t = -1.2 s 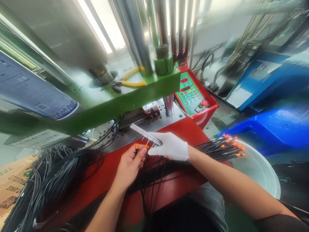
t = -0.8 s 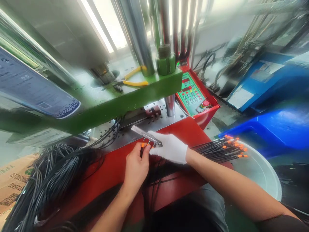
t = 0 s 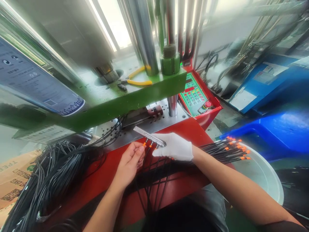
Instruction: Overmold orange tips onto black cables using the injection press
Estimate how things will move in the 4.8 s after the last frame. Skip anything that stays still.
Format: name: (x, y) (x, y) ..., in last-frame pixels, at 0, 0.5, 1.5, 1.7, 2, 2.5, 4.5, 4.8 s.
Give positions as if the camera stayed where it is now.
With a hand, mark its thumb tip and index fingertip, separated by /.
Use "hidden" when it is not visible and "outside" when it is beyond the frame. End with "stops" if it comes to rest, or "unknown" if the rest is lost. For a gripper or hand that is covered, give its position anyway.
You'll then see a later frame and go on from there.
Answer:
metal fixture bar with pins: (150, 137) (151, 138) (156, 158) stops
metal fixture bar with pins: hidden hidden (132, 114) (132, 114) (139, 125) (156, 148) (150, 148) (149, 154)
small bunch of orange-tipped black cables: (154, 170) (156, 171) (163, 174) stops
bunch of cables with black molded ends: (112, 135) (112, 135) (135, 132) (135, 131) (131, 128) (146, 174) (146, 177) (142, 180)
right hand: (155, 155)/(148, 139) (157, 154)/(150, 140) (159, 148)/(160, 148) (161, 145)/(161, 145) (162, 142)/(162, 141) (169, 136)/(167, 142) (234, 138)/(232, 139) (161, 162)/(168, 175)

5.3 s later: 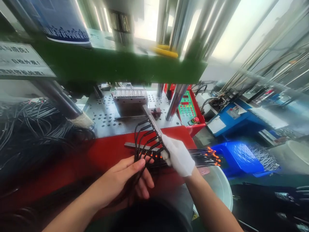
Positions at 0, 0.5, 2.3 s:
bunch of cables with black molded ends: (139, 151) (136, 150) (2, 131)
left hand: (145, 161)/(151, 168) (144, 156)/(149, 164) outside
right hand: (165, 134)/(159, 145) (166, 135)/(160, 156) unknown

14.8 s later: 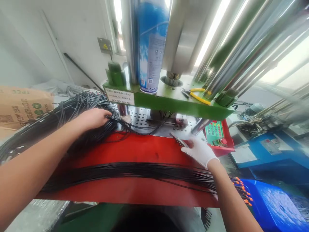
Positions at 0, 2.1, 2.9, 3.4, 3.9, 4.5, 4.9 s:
metal fixture bar with pins: (183, 143) (170, 150) (170, 150) (170, 150) (170, 150) (170, 150) (164, 151)
small bunch of orange-tipped black cables: (142, 130) (149, 130) stops
handful of orange-tipped black cables: hidden (178, 151) (187, 168) (211, 180) (185, 181) (172, 191) (155, 177)
left hand: (109, 117)/(111, 116) (128, 157)/(123, 155) (176, 168)/(171, 174) (196, 218)/(188, 217) (179, 193)/(175, 209) (183, 185)/(178, 191) (168, 158)/(169, 162)
right hand: (184, 148)/(187, 144) (227, 157)/(227, 150) (191, 159)/(179, 154) (228, 161)/(214, 159) (200, 165)/(182, 163) (174, 187)/(164, 165) (175, 156)/(177, 157)

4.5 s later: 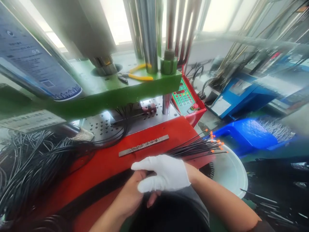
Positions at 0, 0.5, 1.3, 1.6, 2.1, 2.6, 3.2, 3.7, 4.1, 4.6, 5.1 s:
metal fixture bar with pins: (144, 146) (142, 148) (158, 143) (150, 133) (149, 134) (152, 134) (145, 136) (142, 141) (147, 139) (144, 138) (142, 139)
handful of orange-tipped black cables: (147, 190) (129, 186) (138, 185) (142, 184) (145, 187) stops
left hand: (160, 175)/(160, 182) (136, 159)/(143, 160) (150, 163)/(152, 165) (152, 165)/(153, 174) (156, 166)/(154, 178) (149, 161)/(153, 163) (155, 167)/(151, 168) (157, 166)/(153, 171) (149, 161)/(150, 160) (146, 162)/(149, 164) (149, 164)/(152, 170)
right hand: (139, 192)/(131, 170) (153, 148)/(157, 146) (162, 145)/(155, 142) (157, 145)/(152, 133) (157, 147)/(151, 134) (160, 146)/(153, 134) (156, 151)/(148, 138) (156, 154)/(149, 140) stops

